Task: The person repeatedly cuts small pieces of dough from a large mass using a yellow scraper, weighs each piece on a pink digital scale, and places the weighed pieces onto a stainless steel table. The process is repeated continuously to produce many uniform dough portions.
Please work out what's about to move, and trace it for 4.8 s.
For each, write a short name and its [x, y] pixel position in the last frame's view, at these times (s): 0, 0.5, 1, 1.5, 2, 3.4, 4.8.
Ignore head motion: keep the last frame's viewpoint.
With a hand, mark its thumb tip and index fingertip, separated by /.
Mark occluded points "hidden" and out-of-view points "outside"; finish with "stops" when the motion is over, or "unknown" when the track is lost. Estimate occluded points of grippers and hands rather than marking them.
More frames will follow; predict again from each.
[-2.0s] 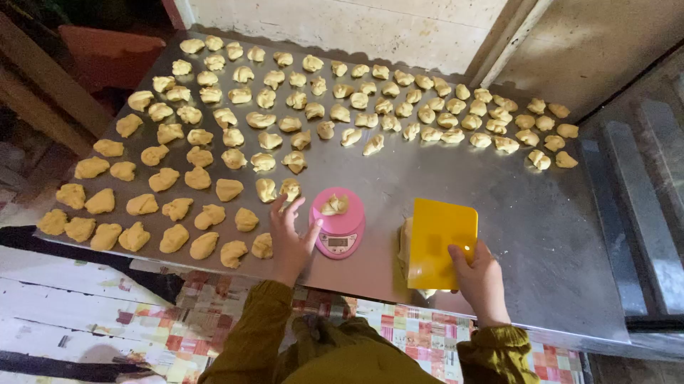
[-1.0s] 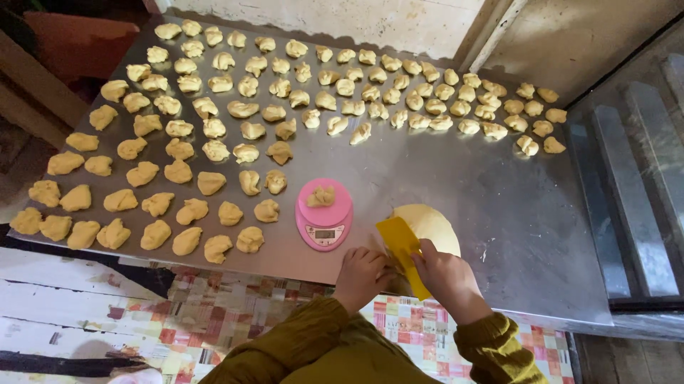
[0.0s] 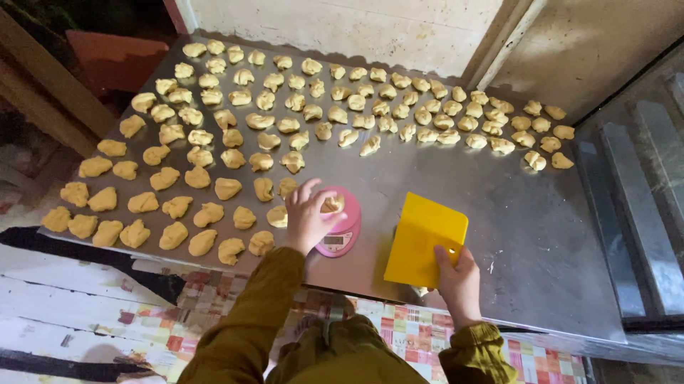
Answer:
yellow dough scraper: [426, 241] [442, 238] [422, 258] [406, 255] [424, 238] [412, 259] [450, 269]
left hand: [342, 214]/[333, 193] [335, 229]/[320, 205] [386, 282]/[386, 273] [401, 288]/[398, 278] [359, 230]/[362, 228] [404, 287]/[398, 276] [405, 179]/[403, 166]
right hand: [441, 246]/[445, 250] [455, 243]/[461, 247] [434, 262]/[447, 258] [417, 254]/[427, 250] [436, 245]/[443, 251] [423, 261]/[433, 255] [465, 281]/[480, 287]

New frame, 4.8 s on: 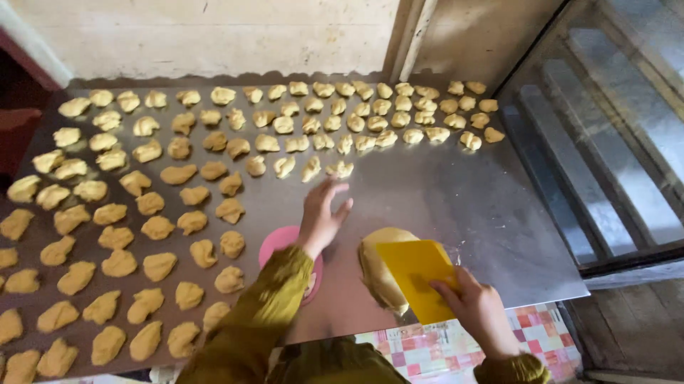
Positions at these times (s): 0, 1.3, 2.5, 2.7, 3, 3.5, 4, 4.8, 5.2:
yellow dough scraper: [420, 277] [394, 274] [388, 296] [399, 286] [393, 285] [387, 293] [363, 284] [394, 284] [394, 286]
small dough portion: hidden [351, 290] [283, 247] stops
left hand: [352, 200]/[347, 187] [348, 307]/[353, 278] [301, 257]/[282, 238] [280, 266]/[258, 247] [263, 279]/[250, 261] [322, 291]/[322, 288] [357, 301]/[347, 286] [287, 263]/[248, 242] [288, 257]/[273, 236]
right hand: [437, 286]/[452, 287] [407, 277]/[418, 268] [402, 294]/[408, 288] [411, 286]/[416, 283] [403, 284]/[411, 279] [401, 293]/[409, 284] [372, 284]/[381, 276] [405, 282]/[415, 284] [403, 286]/[414, 287]

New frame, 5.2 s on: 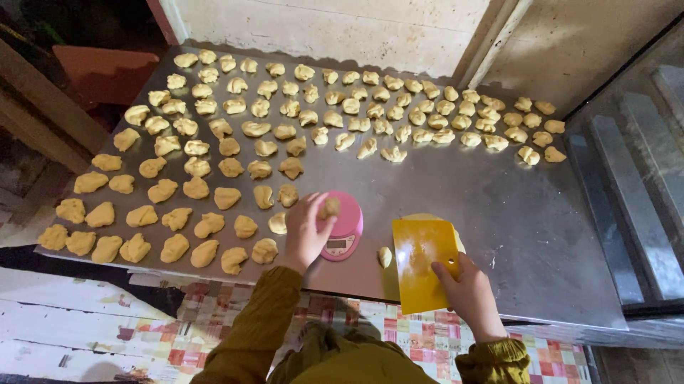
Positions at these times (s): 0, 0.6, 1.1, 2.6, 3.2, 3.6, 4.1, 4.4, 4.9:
yellow dough scraper: [426, 265] [410, 284] [375, 263] [402, 271] [430, 259] [474, 248] [438, 252] [411, 248] [406, 262]
small dough portion: [329, 208] [370, 273] [365, 275] [325, 202] [373, 186] [424, 153] stops
left hand: [334, 217]/[326, 194] [366, 281]/[375, 271] [361, 282]/[370, 269] [350, 242]/[350, 236] [371, 193]/[375, 176] [422, 159]/[419, 161] [399, 200]/[401, 182] [376, 274]/[391, 252] [382, 260]/[394, 247]
right hand: [436, 264]/[445, 271] [422, 288]/[433, 285] [395, 285]/[396, 255] [415, 274]/[431, 282] [442, 267]/[451, 276] [486, 251]/[492, 252] [449, 255]/[461, 259] [419, 251]/[431, 251] [412, 265]/[427, 262]

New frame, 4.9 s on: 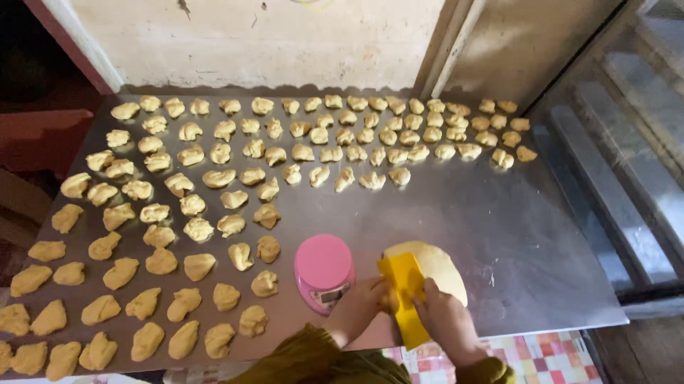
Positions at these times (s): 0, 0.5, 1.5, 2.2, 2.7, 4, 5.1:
yellow dough scraper: [407, 297] [419, 278] [435, 274] [417, 295] [403, 283] [425, 267] [501, 292]
small dough portion: [389, 299] [327, 260] [327, 261] [323, 258] [323, 258] [326, 262] hidden
left hand: [384, 304]/[393, 288] [329, 265]/[329, 251] [329, 269]/[320, 254] [400, 308]/[400, 295] [385, 295]/[385, 299] [339, 267]/[325, 251] [447, 194]/[443, 177]
right hand: [414, 300]/[428, 293] [429, 278]/[440, 279] [444, 276]/[453, 279] [428, 298]/[440, 290] [410, 282]/[427, 286] [435, 271]/[445, 278] [516, 298]/[522, 302]

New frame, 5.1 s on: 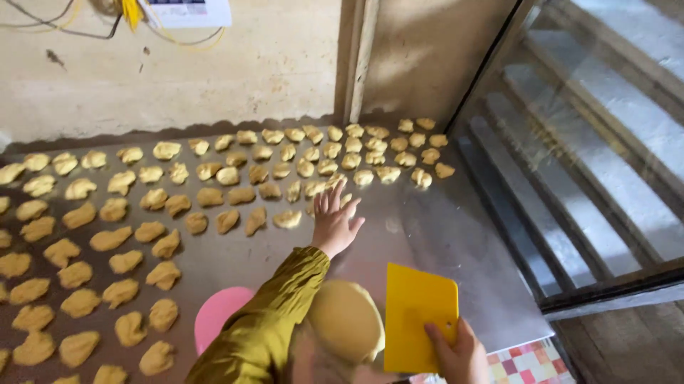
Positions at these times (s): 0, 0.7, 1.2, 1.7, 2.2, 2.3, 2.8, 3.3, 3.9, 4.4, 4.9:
yellow dough scraper: [420, 319] [315, 304] [309, 287] [347, 332] [323, 319] [322, 315] [307, 312] [343, 331] [331, 323] [339, 325] [340, 319]
small dough portion: hidden hidden [300, 296] [226, 311] [217, 326] stops
left hand: [362, 218]/[358, 201] [300, 328]/[303, 301] [310, 311]/[307, 297] [236, 312]/[231, 300] [306, 356]/[304, 331] [311, 348]/[309, 325] [261, 317]/[261, 314] [201, 338]/[189, 317] [319, 360]/[315, 345] [232, 321]/[236, 319] [224, 327]/[194, 308]
right hand: [431, 325]/[442, 325] [325, 302]/[334, 299] [317, 290]/[324, 285] [360, 338]/[377, 333] [332, 319]/[343, 309] [332, 312]/[343, 303] [312, 322]/[331, 311] [360, 339]/[376, 337] [340, 321]/[354, 318] [353, 327]/[366, 335] [352, 319]/[365, 331]

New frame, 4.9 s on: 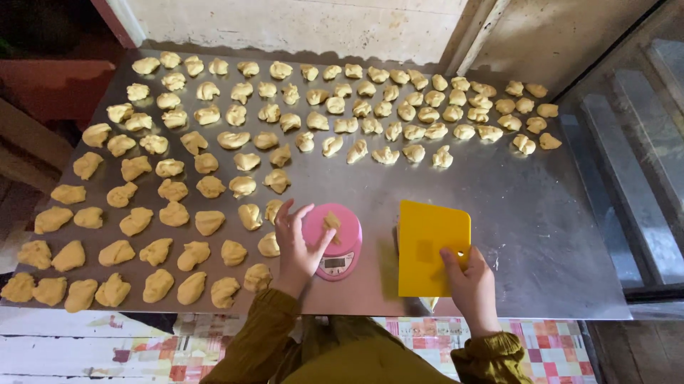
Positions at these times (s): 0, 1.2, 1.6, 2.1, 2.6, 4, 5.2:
yellow dough scraper: [433, 250] [423, 262] [407, 259] [427, 254] [429, 274] [442, 281] [428, 256]
left hand: [332, 231]/[311, 208] [394, 286]/[394, 276] [401, 289]/[399, 273] [341, 239]/[344, 236] [374, 283]/[369, 260] [330, 224]/[322, 213] [321, 236]/[340, 227]
right hand: [447, 252]/[455, 265] [436, 264]/[448, 263] [418, 256]/[428, 256] [443, 259]/[444, 265] [445, 278]/[453, 273] [459, 285]/[461, 294] [444, 262]/[446, 267]

